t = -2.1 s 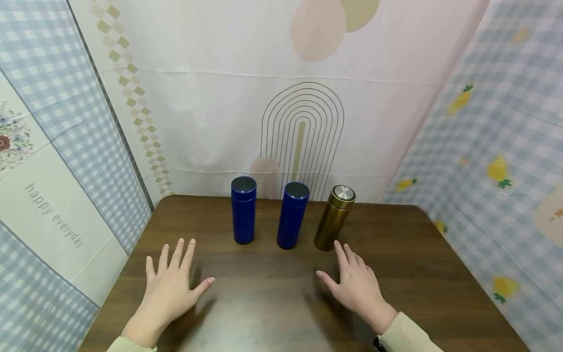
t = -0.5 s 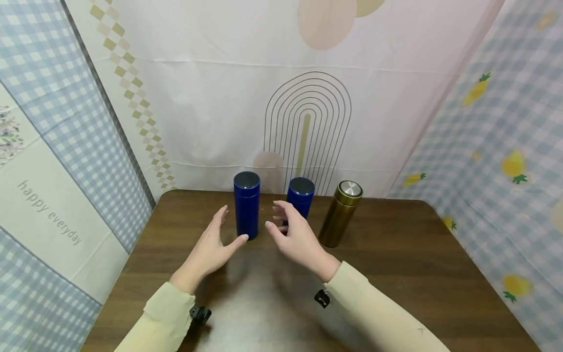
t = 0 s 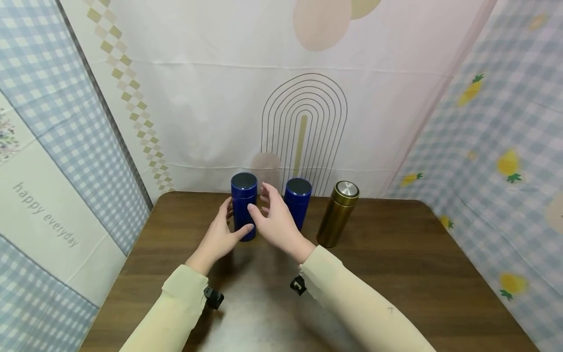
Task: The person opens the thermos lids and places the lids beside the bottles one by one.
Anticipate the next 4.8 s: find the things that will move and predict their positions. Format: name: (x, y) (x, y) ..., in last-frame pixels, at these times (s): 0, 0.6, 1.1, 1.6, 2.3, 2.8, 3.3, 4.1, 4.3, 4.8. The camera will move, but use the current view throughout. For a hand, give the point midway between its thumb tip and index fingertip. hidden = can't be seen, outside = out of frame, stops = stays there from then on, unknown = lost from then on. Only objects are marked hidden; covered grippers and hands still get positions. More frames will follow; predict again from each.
blue thermos bottle: (244, 213) (244, 217) (246, 232) (252, 240) (233, 246) (236, 249) (239, 251) (239, 258) stops
blue thermos lid with black top: (244, 184) (246, 188) (252, 209) (276, 219) (283, 235) (282, 242) (283, 246) (281, 251) stops
left hand: (243, 210) (246, 210) (250, 225) (258, 239) (250, 245) (250, 248) (251, 250) (251, 257) stops
right hand: (258, 194) (253, 192) (252, 209) (276, 218) (279, 233) (280, 242) (280, 246) (278, 251) stops

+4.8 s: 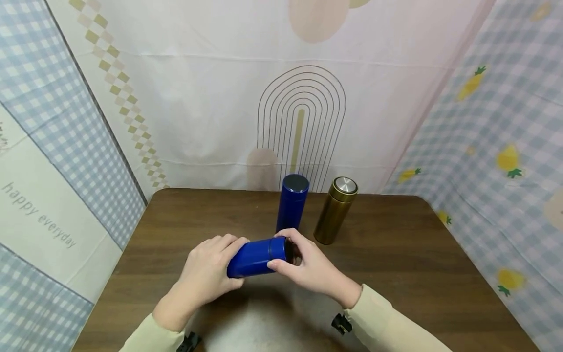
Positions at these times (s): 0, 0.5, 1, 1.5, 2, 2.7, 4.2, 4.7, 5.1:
blue thermos bottle: (236, 261) (239, 261) (241, 269) (239, 268) (242, 275) (234, 266) stops
blue thermos lid with black top: (279, 250) (280, 247) (279, 257) (281, 258) (279, 265) (279, 259) (278, 264) (279, 258) (280, 259)
left hand: (248, 258) (253, 256) (254, 268) (254, 268) (254, 278) (250, 264) (250, 269) (250, 262) (252, 263)
right hand: (274, 250) (272, 243) (273, 257) (275, 258) (272, 265) (275, 257) (272, 266) (277, 252) (280, 254)

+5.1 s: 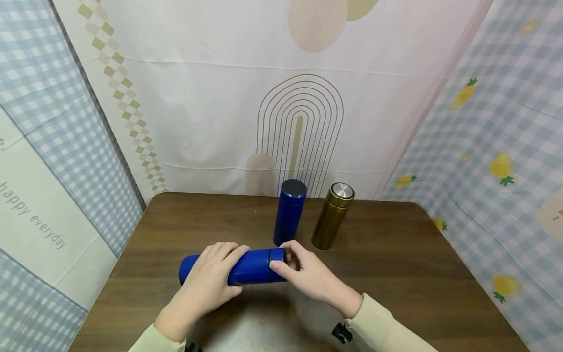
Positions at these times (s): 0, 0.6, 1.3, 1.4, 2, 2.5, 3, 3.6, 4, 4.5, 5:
right hand: (278, 257) (273, 263) (269, 269) (270, 266) (275, 260) (276, 261) (273, 267) (274, 254) (278, 257) stops

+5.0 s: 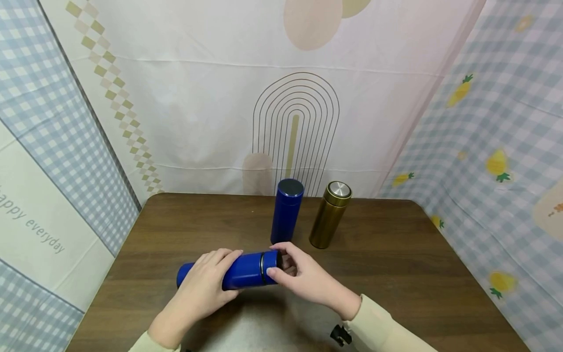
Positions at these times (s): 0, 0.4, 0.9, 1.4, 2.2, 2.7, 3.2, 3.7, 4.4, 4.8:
blue thermos bottle: (227, 273) (226, 272) (226, 273) (226, 273) (225, 272) (226, 273) (227, 259) (218, 243) (218, 228) (221, 219)
blue thermos lid with black top: (271, 264) (270, 266) (272, 264) (273, 267) (276, 265) (272, 266) (282, 256) (273, 257) (260, 262) (248, 255)
left hand: (245, 270) (243, 270) (243, 271) (244, 271) (243, 270) (241, 270) (235, 258) (225, 242) (224, 225) (226, 214)
right hand: (272, 260) (269, 265) (271, 255) (270, 265) (271, 265) (268, 265) (277, 254) (271, 256) (260, 261) (248, 254)

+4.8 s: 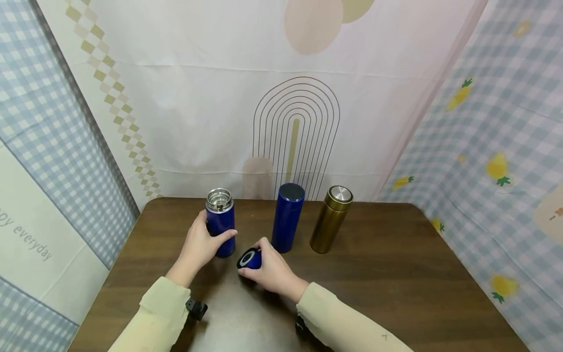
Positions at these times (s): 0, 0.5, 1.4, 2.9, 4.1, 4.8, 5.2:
blue thermos lid with black top: (249, 260) (251, 268) (247, 267) (257, 272) stops
blue thermos bottle: (287, 218) (287, 218) (287, 218) (287, 218) (288, 228) (273, 237) (256, 250)
left hand: (227, 218) (224, 213) (223, 213) (276, 228) (286, 231) (276, 243) (261, 250)
right hand: (249, 259) (251, 267) (249, 269) (301, 210) (292, 210) (296, 222) (294, 236)

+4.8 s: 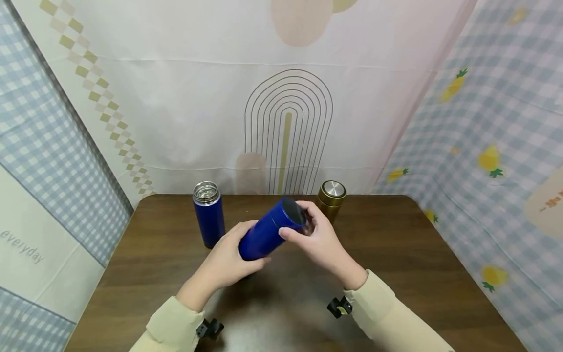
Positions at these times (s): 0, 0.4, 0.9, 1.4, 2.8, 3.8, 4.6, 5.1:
blue thermos bottle: (265, 235) (248, 248) (247, 248) (245, 254) (249, 262) (247, 264) (246, 269) (246, 264)
left hand: (268, 241) (253, 247) (253, 247) (251, 254) (256, 264) (253, 267) (254, 274) (253, 266)
right hand: (286, 220) (286, 233) (283, 237) (280, 241) (284, 249) (281, 252) (280, 259) (284, 246)

